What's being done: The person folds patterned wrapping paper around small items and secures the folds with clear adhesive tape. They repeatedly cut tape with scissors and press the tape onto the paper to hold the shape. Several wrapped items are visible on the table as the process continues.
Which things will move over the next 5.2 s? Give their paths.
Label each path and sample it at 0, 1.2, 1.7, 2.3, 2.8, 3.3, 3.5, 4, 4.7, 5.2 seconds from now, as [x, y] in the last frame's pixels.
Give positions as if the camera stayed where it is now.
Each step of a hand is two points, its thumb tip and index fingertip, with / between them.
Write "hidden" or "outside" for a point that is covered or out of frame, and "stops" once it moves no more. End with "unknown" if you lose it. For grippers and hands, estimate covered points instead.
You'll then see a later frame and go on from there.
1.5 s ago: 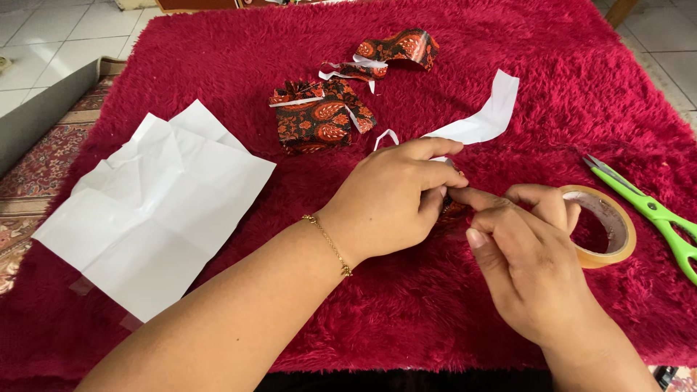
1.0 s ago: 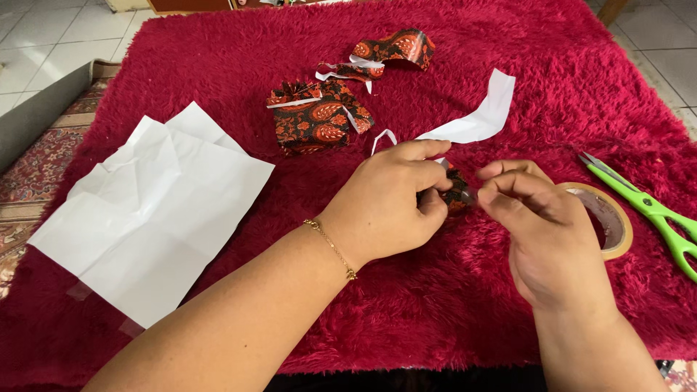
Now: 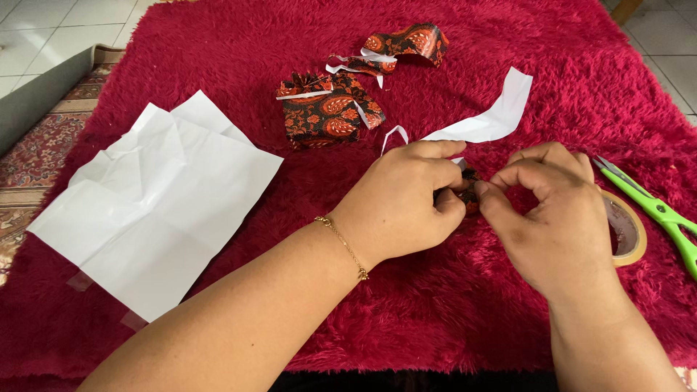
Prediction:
small parcel in black and orange patterned paper: [462, 189] [460, 194] [461, 194] [457, 203] [457, 203] [472, 201] [489, 211] [462, 209] stops
roll of clear adhesive tape: [612, 228] [612, 228] [612, 228] [612, 228] [612, 228] [612, 228] [606, 234] [618, 254] [664, 300] [589, 300]
left hand: [452, 198]/[454, 191] [450, 194]/[457, 182] [454, 195]/[472, 165] [450, 164]/[462, 121] [467, 217]/[491, 182] [498, 256]/[502, 212] [536, 275]/[548, 233] [611, 328]/[638, 250] [663, 318]/[654, 293] [635, 289]/[627, 287]
right hand: [486, 195]/[494, 187] [477, 183]/[480, 167] [479, 179]/[476, 164] [618, 194]/[623, 178] [573, 269]/[600, 223] [561, 271]/[572, 212] [618, 278]/[632, 237] [661, 315]/[674, 289] [686, 373]/outside [604, 350]/[612, 332]

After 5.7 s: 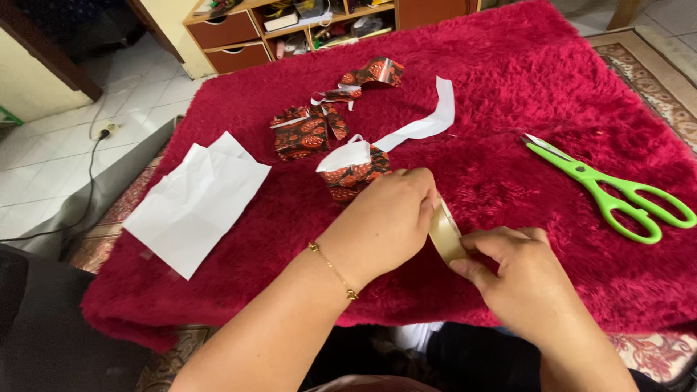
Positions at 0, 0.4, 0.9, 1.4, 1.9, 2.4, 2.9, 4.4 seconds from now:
roll of clear adhesive tape: [444, 232] [450, 233] [459, 240] [455, 229] [455, 236] [453, 234] [437, 230] [453, 180]
green-handled scissors: [592, 179] [586, 180] [585, 179] [590, 202] [557, 196] [573, 188] hidden [497, 164]
left hand: [434, 202]/[428, 202] [458, 218]/[443, 201] [460, 228]/[446, 214] [458, 221]/[441, 203] [459, 227]/[444, 204] [455, 226]/[440, 196] [431, 232]/[411, 192] [283, 190]/[287, 156]
right hand: [451, 264]/[457, 245] [625, 212]/[643, 187] [625, 218]/[635, 191] [637, 240]/[618, 193] [618, 216]/[576, 177] [649, 205]/[609, 172] unknown

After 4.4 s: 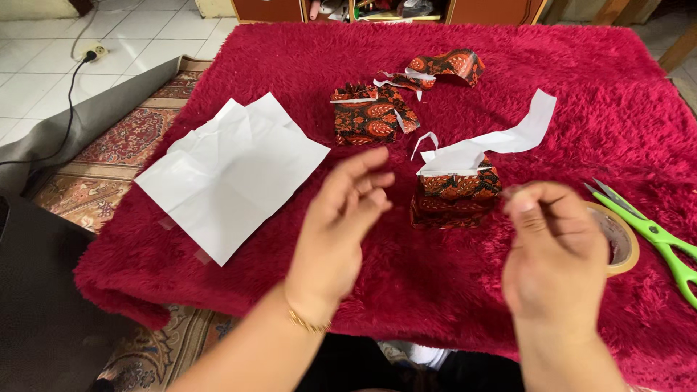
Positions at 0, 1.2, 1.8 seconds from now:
small parcel in black and orange patterned paper: [455, 189] [470, 190] [466, 185]
left hand: [388, 201]/[392, 158] [447, 196]/[451, 181] [446, 196]/[452, 195]
right hand: [517, 202]/[518, 195] [463, 233]/[466, 233] [469, 229]/[465, 228]

